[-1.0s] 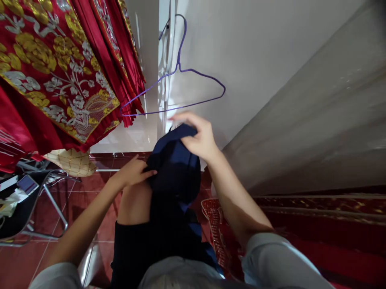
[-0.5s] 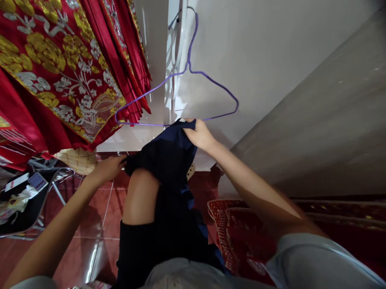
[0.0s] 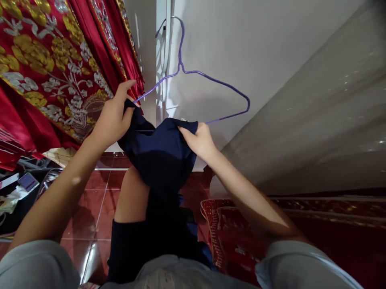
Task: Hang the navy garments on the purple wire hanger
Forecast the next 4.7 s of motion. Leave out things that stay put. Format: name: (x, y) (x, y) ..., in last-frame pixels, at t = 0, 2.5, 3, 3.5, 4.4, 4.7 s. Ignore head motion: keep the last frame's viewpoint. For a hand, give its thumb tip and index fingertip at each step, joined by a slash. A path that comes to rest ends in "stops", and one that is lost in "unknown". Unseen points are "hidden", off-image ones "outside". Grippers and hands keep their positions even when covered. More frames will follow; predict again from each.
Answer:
navy dress: (164, 161) hidden (145, 166) (163, 161) (160, 146) (161, 150)
purple wire hanger: (180, 69) hidden (117, 111) (163, 63) (160, 71) (160, 71)
right hand: (178, 127)/(183, 136) (160, 166)/(152, 156) (191, 111)/(186, 122) (238, 101)/(216, 103) (154, 167)/(157, 166) (156, 165)/(160, 168)

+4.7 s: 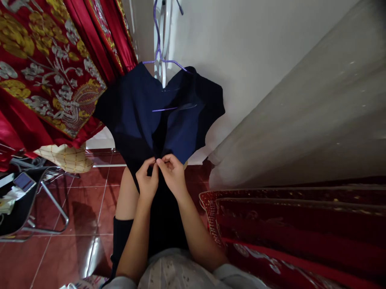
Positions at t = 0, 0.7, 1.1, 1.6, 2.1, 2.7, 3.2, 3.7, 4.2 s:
navy dress: (162, 144) (160, 146) (160, 146) (160, 141) (166, 147) (151, 141) (166, 143) (163, 164) (162, 153)
left hand: (157, 163)/(157, 158) (157, 164)/(158, 165) (156, 164)/(158, 166) (165, 160)/(165, 164) (173, 84)/(177, 86) (80, 95)/(99, 103) (144, 137)/(146, 139) unknown
right hand: (157, 160)/(161, 164) (158, 163)/(163, 168) (158, 165)/(158, 169) (166, 72)/(168, 84) (176, 76)/(184, 97) (159, 146)/(164, 153) (167, 153)/(169, 150) (156, 140)/(155, 139) (168, 107)/(165, 110)

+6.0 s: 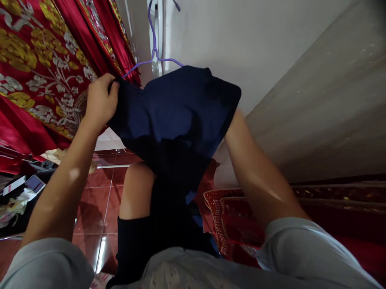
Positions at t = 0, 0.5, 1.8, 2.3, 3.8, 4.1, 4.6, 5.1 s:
navy dress: (172, 136) (167, 134) (161, 148) (156, 153) (145, 148) (148, 149) (160, 154) (165, 152)
purple wire hanger: (155, 57) (147, 56) (175, 60) (166, 58) stops
left hand: (119, 83)/(119, 85) (119, 74)/(109, 71) (110, 115)/(126, 117) (117, 138)/(114, 135) (129, 173)/(128, 164) (129, 169)/(120, 162) (155, 160)/(156, 163) (149, 122)/(149, 111)

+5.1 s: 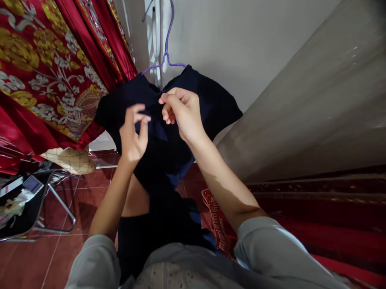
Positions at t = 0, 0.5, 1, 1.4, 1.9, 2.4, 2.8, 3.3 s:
navy dress: (164, 149) (161, 149) (162, 151) (160, 186) (174, 162) (163, 159) (167, 159) (168, 156)
left hand: (148, 120)/(148, 109) (144, 80)/(143, 89) (107, 141)/(113, 146) (150, 138)/(158, 143) (158, 156)/(158, 160) (146, 143)/(145, 149) (143, 162)/(141, 164) (125, 147)/(120, 152)
right hand: (158, 88)/(161, 104) (154, 115)/(159, 121) (170, 159)/(172, 165) (157, 164)/(157, 154) (173, 111)/(162, 99) (163, 110)/(162, 110) (169, 107)/(164, 99) (190, 110)/(199, 118)

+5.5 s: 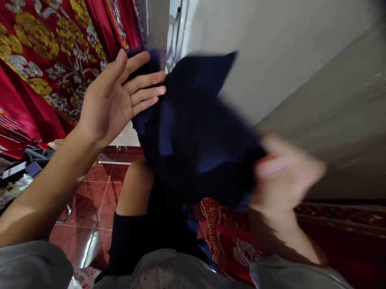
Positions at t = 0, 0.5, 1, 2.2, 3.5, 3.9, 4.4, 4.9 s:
navy dress: (193, 144) (143, 172) (164, 137) (157, 135) (158, 142) (168, 139) (173, 145) (154, 143)
purple wire hanger: hidden (111, 128) (172, 11) (169, 59) stops
left hand: (119, 60)/(152, 65) (130, 136)/(134, 137) (121, 110)/(127, 87) (162, 156)/(160, 144) (160, 164)/(162, 163) (166, 157)/(168, 156) (184, 95)/(176, 97) (97, 101)/(105, 115)
right hand: (240, 153)/(210, 159) (179, 134)/(180, 135) (259, 62)/(231, 63) unknown

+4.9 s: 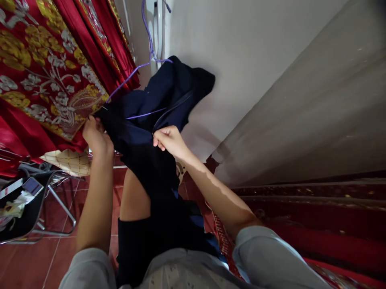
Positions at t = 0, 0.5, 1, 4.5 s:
navy dress: (148, 144) (171, 130) (167, 165) (166, 134)
left hand: (83, 109)/(94, 122) (145, 134)/(146, 136) (153, 146)/(146, 155) (109, 87)/(111, 86)
right hand: (155, 136)/(154, 146) (153, 157)/(150, 138) (163, 151)/(174, 149) unknown

